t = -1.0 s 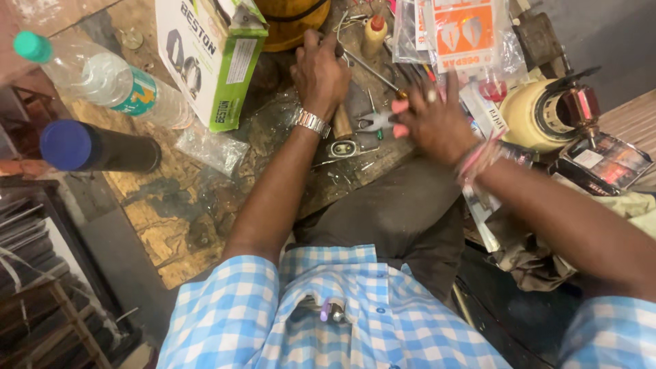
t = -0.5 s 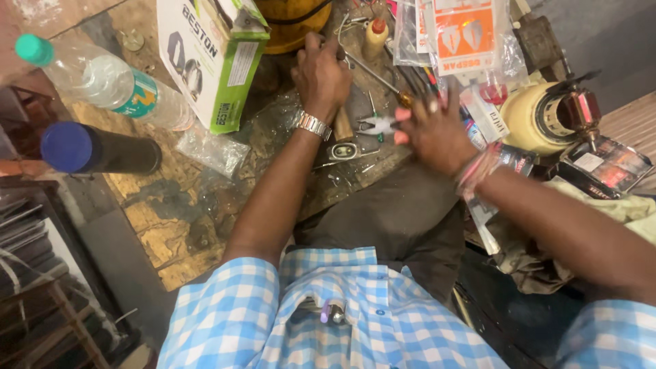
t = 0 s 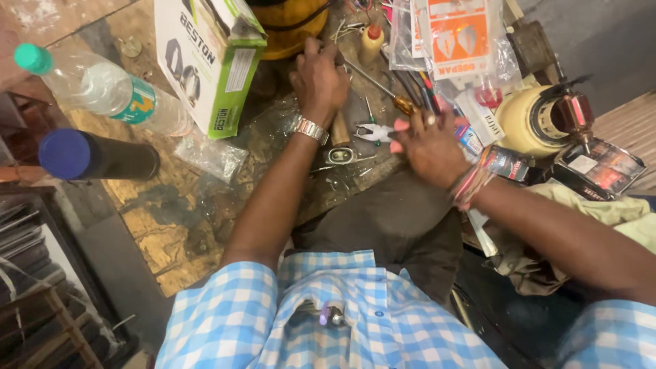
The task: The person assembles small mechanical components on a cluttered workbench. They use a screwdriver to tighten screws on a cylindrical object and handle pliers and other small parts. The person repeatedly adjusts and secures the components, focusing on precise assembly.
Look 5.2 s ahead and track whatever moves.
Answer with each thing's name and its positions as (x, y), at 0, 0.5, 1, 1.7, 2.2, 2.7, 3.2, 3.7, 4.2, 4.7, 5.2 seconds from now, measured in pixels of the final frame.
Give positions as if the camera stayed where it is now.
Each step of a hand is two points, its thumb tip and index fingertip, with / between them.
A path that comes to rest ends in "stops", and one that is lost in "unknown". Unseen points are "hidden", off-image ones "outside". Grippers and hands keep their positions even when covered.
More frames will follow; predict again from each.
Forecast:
red-handled pliers: (397, 135) (397, 140) (398, 124) (407, 118) (430, 140) (330, 193) (284, 180) (261, 163) (280, 174) (287, 169) (289, 170)
left hand: (342, 70)/(338, 49) (343, 69)/(334, 46) (339, 66)/(335, 57) (333, 52)/(317, 39) (329, 56)/(281, 36) (337, 221)/(337, 212) (294, 200)/(284, 188) (263, 172)/(270, 165) (275, 201)/(283, 172) (284, 179)/(279, 161) (294, 181)/(289, 171)
right hand: (408, 150)/(404, 134) (403, 153)/(405, 141) (418, 136)/(411, 125) (415, 128)/(415, 115) (414, 150)/(408, 154) (353, 208)/(351, 202) (362, 153)/(364, 140) (380, 142)/(385, 127) (358, 136)/(361, 117) (336, 137)/(339, 108) (333, 129)/(338, 97)

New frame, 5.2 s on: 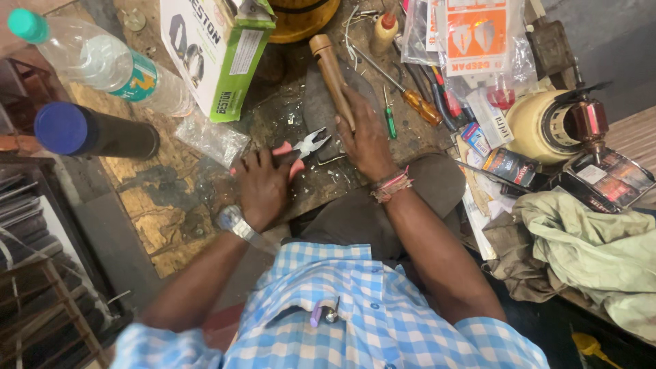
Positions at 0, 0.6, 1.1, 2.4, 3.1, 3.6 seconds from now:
left hand: (295, 170)/(290, 159) (292, 168)/(284, 153) (282, 165)/(285, 147) (279, 164)/(283, 145) (302, 176)/(294, 170) (281, 164)/(283, 148)

